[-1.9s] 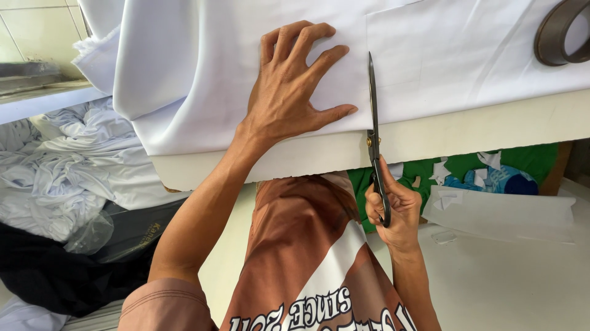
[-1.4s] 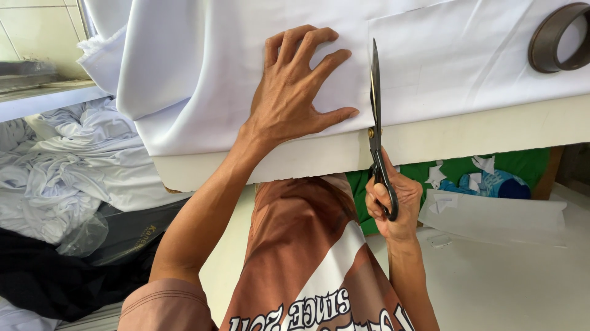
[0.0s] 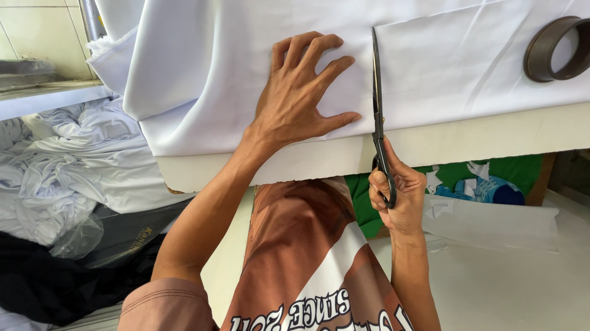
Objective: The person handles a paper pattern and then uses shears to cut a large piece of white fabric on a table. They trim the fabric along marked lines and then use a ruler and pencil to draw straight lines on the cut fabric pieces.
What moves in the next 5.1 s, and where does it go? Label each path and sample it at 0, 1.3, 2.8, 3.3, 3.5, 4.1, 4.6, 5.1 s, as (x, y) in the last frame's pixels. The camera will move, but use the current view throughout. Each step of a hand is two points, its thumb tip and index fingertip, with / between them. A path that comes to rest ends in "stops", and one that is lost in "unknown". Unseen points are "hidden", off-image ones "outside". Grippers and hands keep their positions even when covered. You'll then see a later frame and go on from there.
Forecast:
black tailor's shears: (379, 124) (387, 161) (390, 135) (378, 125) (374, 119) (384, 117) (384, 118) (379, 126)
large white fabric sheet: (240, 55) (240, 55) outside outside outside outside stops
left hand: (364, 115)/(349, 63) (349, 109)/(348, 67) outside outside outside outside outside outside
right hand: (373, 176)/(384, 139) (383, 210)/(394, 178) (377, 190)/(391, 150) (370, 183)/(377, 142) (368, 178)/(376, 137) (378, 171)/(389, 135) (375, 177)/(384, 137) (375, 183)/(385, 142)

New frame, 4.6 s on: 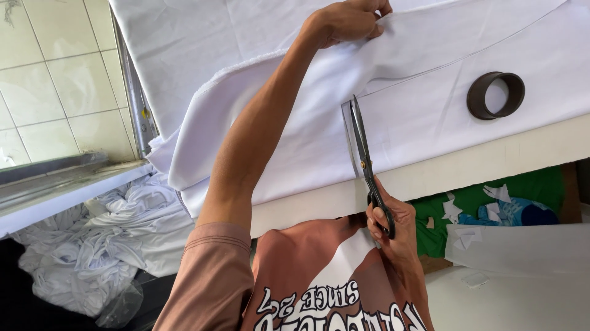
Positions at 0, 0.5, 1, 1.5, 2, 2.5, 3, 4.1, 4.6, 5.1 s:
black tailor's shears: (367, 165) (364, 172) (364, 162) (358, 161) (355, 159) (354, 156) (353, 143) (349, 118) (346, 108) (344, 100)
large white fabric sheet: (277, 32) (276, 30) (279, 31) (277, 35) (280, 17) stops
left hand: (373, 32)/(389, 27) (381, 69)/(383, 21) (378, 62)/(384, 34) (367, 39)/(369, 23) (317, 81)/(309, 58) (317, 80)/(310, 58) (317, 79)/(309, 56) (320, 77)/(310, 52) stops
right hand: (369, 212)/(371, 179) (370, 218)/(371, 183) (368, 207)/(371, 174) (365, 202)/(366, 172) (359, 206)/(365, 174) (356, 201)/(364, 170) (358, 192)/(363, 158) (354, 169)/(358, 133) (349, 154)/(355, 122) (347, 147)/(353, 114)

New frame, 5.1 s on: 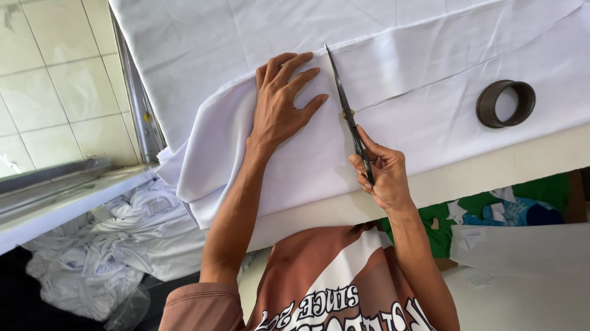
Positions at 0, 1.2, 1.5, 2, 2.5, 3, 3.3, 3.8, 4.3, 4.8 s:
black tailor's shears: (349, 115) outside outside outside outside outside outside outside outside outside
long white fabric strip: (410, 53) outside outside outside outside outside outside outside outside outside
left hand: (327, 94)/(318, 73) outside outside outside outside outside outside outside outside outside
right hand: (353, 161)/(359, 128) (536, 288)/(557, 271) outside outside outside outside outside outside outside outside

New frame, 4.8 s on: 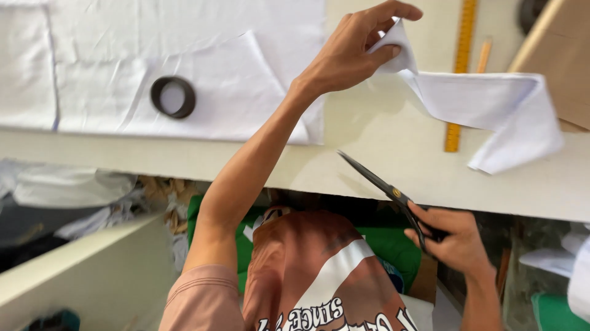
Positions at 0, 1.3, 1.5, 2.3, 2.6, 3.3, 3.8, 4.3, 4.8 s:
black tailor's shears: (396, 194) (472, 277) (452, 241) (399, 153) (331, 121) stops
large white fabric sheet: (111, 28) (111, 28) (111, 28) (111, 28) (111, 28) (111, 28) outside outside outside
right hand: (407, 234)/(409, 204) (422, 292)/(458, 280) (415, 264)/(450, 250) (407, 148)/(427, 169) (230, 120)/(230, 102) (245, 35)/(278, 6) outside outside (142, 118)/(169, 65)

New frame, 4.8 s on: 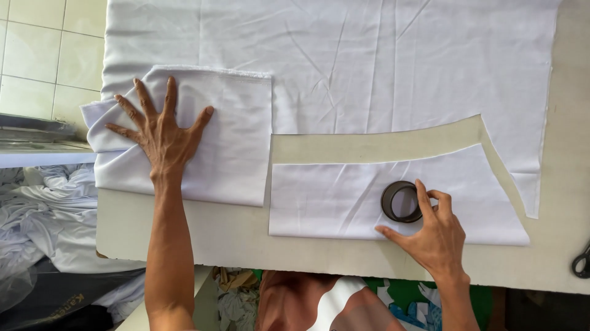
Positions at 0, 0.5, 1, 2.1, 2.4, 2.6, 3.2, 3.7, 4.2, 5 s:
white fabric sleeve panel: (378, 200) (378, 200) (378, 200) (378, 200) (378, 200) (378, 200) (378, 200) (378, 200) (378, 200) (397, 194)
dark metal ring weight: (403, 201) (431, 72) (418, 54) stops
left hand: (212, 111)/(172, 75) (213, 109)/(174, 74) (195, 113)/(148, 82) (295, 181)/(289, 174) (297, 183)/(295, 175) (296, 182)/(296, 178) (296, 178)/(297, 177) (296, 178)/(298, 178) (294, 178)/(298, 177) (295, 182)/(302, 181)
right hand: (380, 230)/(418, 181) (404, 85)/(442, 65) (409, 69)/(450, 42) (481, 154)/(488, 151) (481, 156)/(487, 156) (482, 156)/(488, 155) (480, 156)/(485, 153) (480, 155)/(487, 152) (484, 156)/(489, 155) (486, 156)/(492, 156)

